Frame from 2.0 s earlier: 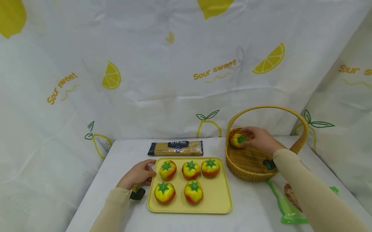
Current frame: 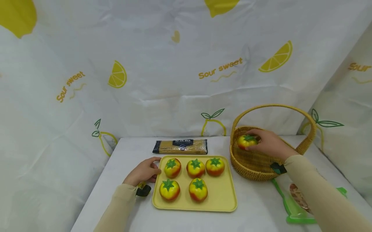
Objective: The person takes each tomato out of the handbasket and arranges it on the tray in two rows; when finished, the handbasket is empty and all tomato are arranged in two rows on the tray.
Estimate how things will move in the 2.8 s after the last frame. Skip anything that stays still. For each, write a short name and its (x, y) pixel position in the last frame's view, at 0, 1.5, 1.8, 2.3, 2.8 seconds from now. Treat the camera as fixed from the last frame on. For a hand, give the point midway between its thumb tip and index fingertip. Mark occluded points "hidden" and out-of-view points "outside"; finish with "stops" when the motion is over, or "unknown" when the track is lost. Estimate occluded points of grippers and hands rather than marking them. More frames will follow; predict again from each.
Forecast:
yellow-red tomato: (248, 142) (224, 185) (223, 188) stops
right hand: (249, 142) (226, 187) (225, 189) (223, 191) (223, 192)

